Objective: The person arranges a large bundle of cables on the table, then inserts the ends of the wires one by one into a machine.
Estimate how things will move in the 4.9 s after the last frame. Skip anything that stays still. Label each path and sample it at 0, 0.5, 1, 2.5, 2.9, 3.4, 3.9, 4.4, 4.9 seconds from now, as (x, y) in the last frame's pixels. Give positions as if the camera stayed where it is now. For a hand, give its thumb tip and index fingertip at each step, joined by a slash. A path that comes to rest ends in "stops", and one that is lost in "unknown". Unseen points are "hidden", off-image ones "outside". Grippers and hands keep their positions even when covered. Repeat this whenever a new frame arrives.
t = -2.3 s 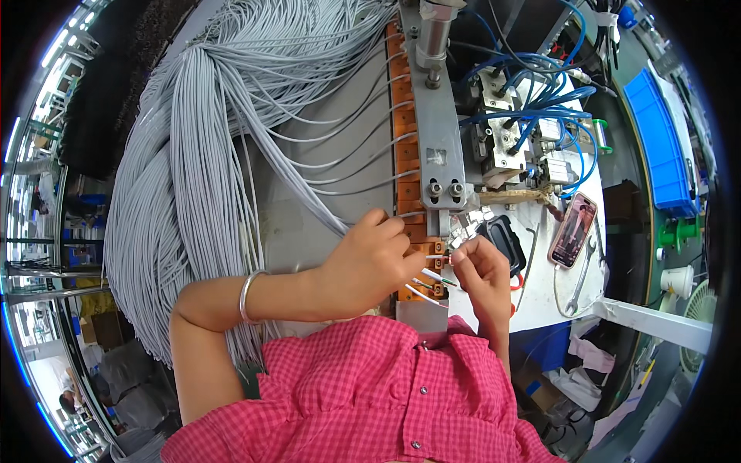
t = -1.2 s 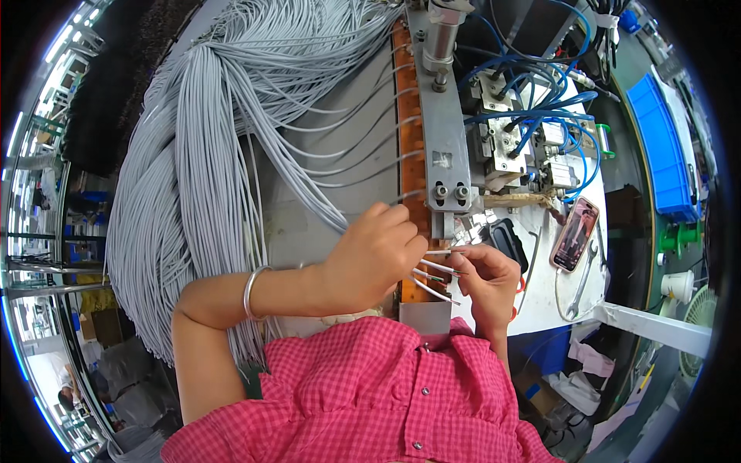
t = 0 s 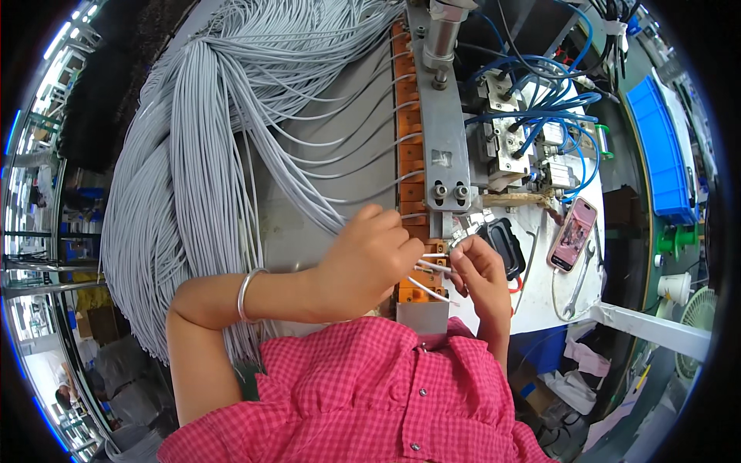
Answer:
left hand: (395, 267)/(403, 264) (397, 270)/(403, 267) (401, 273)/(409, 265) (406, 266)/(413, 259) (401, 272)/(421, 257) (399, 271)/(415, 262) (404, 271)/(418, 266) (399, 266)/(415, 257) (400, 266)/(412, 256)
right hand: (454, 250)/(456, 258) (455, 254)/(459, 260) (452, 262)/(451, 254) (457, 255)/(459, 249) (459, 259)/(460, 255) (460, 259)/(459, 251) (459, 264)/(462, 263) (456, 254)/(456, 256) (447, 264)/(448, 256)

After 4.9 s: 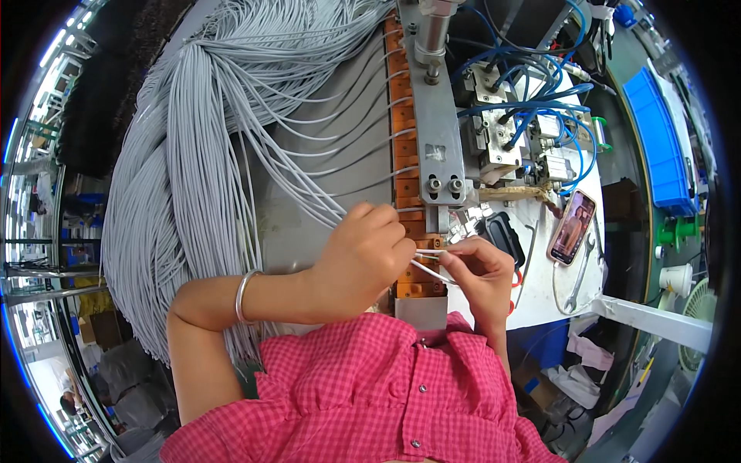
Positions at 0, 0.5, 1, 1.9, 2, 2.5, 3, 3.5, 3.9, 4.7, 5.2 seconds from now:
left hand: (394, 262)/(406, 251) (396, 264)/(403, 258) (395, 266)/(408, 258) (398, 263)/(405, 259) (398, 264)/(406, 258) (403, 268)/(409, 262) (405, 262)/(408, 254) (403, 262)/(407, 260) (412, 263)/(407, 261) (406, 265)/(405, 264) (403, 268)/(407, 261)
right hand: (442, 258)/(442, 251) (445, 265)/(449, 261) (450, 250)/(451, 257) (455, 257)/(455, 255) (453, 262)/(453, 257) (454, 246)/(457, 251) (460, 255)/(461, 248) (454, 265)/(451, 260) (456, 256)/(451, 249) (453, 272)/(447, 264) (449, 263)/(449, 258)

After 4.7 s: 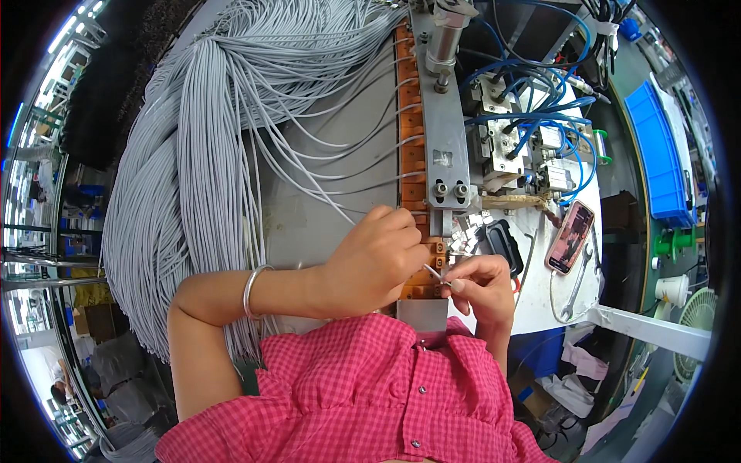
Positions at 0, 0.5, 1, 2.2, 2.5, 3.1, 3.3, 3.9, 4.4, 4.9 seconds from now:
thick bunch of grey cables: hidden hidden hidden (248, 204) (277, 181) (311, 177) (312, 175) (314, 183) (321, 185) (321, 184)
left hand: (407, 267)/(407, 266) (405, 270)/(409, 264) (407, 264)/(416, 257) (275, 313)/(273, 311) (298, 237)/(295, 237) (397, 260)/(415, 238) (393, 263)/(410, 240) (391, 273)/(407, 254) (405, 273)/(418, 260) (403, 272)/(407, 263)
right hand: (454, 276)/(448, 268) (449, 267)/(450, 262) (458, 248)/(459, 257) (469, 434)/(468, 424) (517, 412)/(509, 405) (460, 253)/(461, 241) (466, 257)/(468, 245) (453, 263)/(452, 255) (459, 250)/(461, 257) (458, 247)/(458, 253)

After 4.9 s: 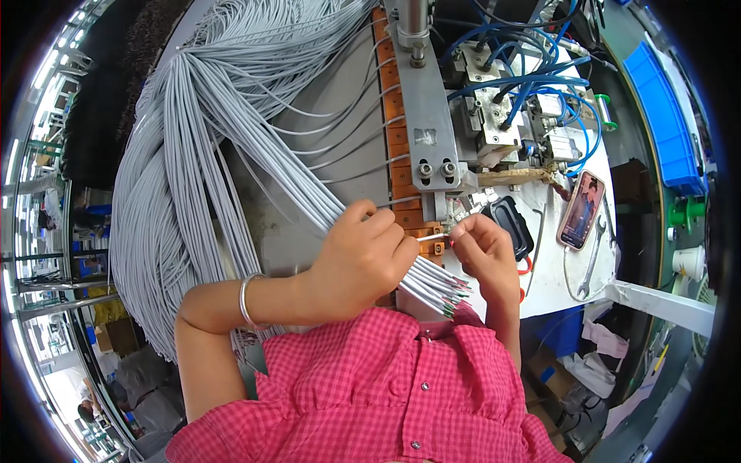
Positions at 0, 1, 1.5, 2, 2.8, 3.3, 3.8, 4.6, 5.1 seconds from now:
left hand: (394, 263)/(396, 254) (393, 263)/(404, 240) (399, 264)/(408, 252) (402, 255)/(410, 236) (397, 266)/(394, 260) (399, 261)/(406, 248) (399, 263)/(404, 253) (398, 264)/(411, 242) (393, 260)/(403, 251)
right hand: (455, 231)/(455, 238) (457, 244)/(455, 240) (456, 245)/(458, 247) (455, 239)/(456, 234) (454, 262)/(453, 253) (458, 229)/(460, 237) (460, 230)/(459, 242) (461, 243)/(461, 237) (462, 242)/(464, 240)

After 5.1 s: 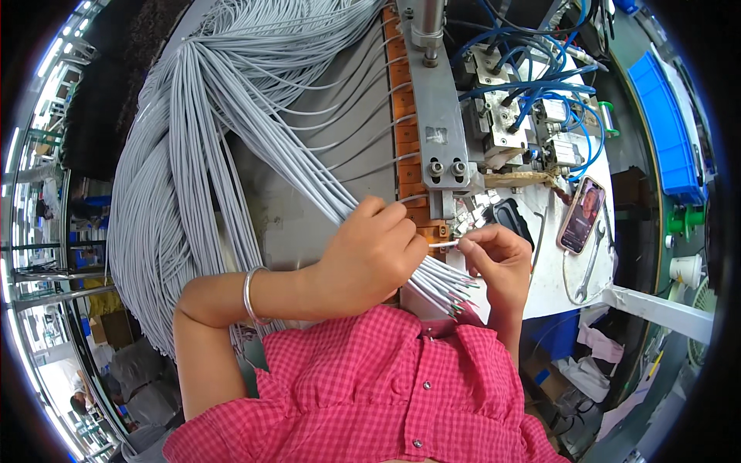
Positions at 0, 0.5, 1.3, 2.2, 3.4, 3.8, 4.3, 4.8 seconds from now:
right hand: (464, 242)/(465, 240) (455, 238)/(457, 243) (463, 243)/(465, 236) (461, 232)/(461, 240) (460, 241)/(460, 233) (454, 258)/(451, 251) (460, 243)/(463, 242) (456, 239)/(458, 244)

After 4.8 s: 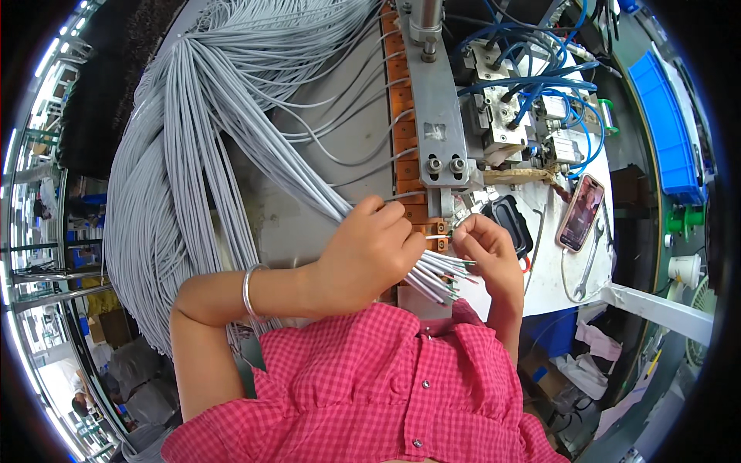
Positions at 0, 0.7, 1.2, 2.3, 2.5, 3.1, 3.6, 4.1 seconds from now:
right hand: (455, 237)/(456, 243) (462, 244)/(463, 239) (460, 250)/(464, 247) (459, 244)/(460, 238) (462, 256)/(460, 251) (460, 233)/(459, 238) (455, 248)/(455, 238) (460, 245)/(459, 237)

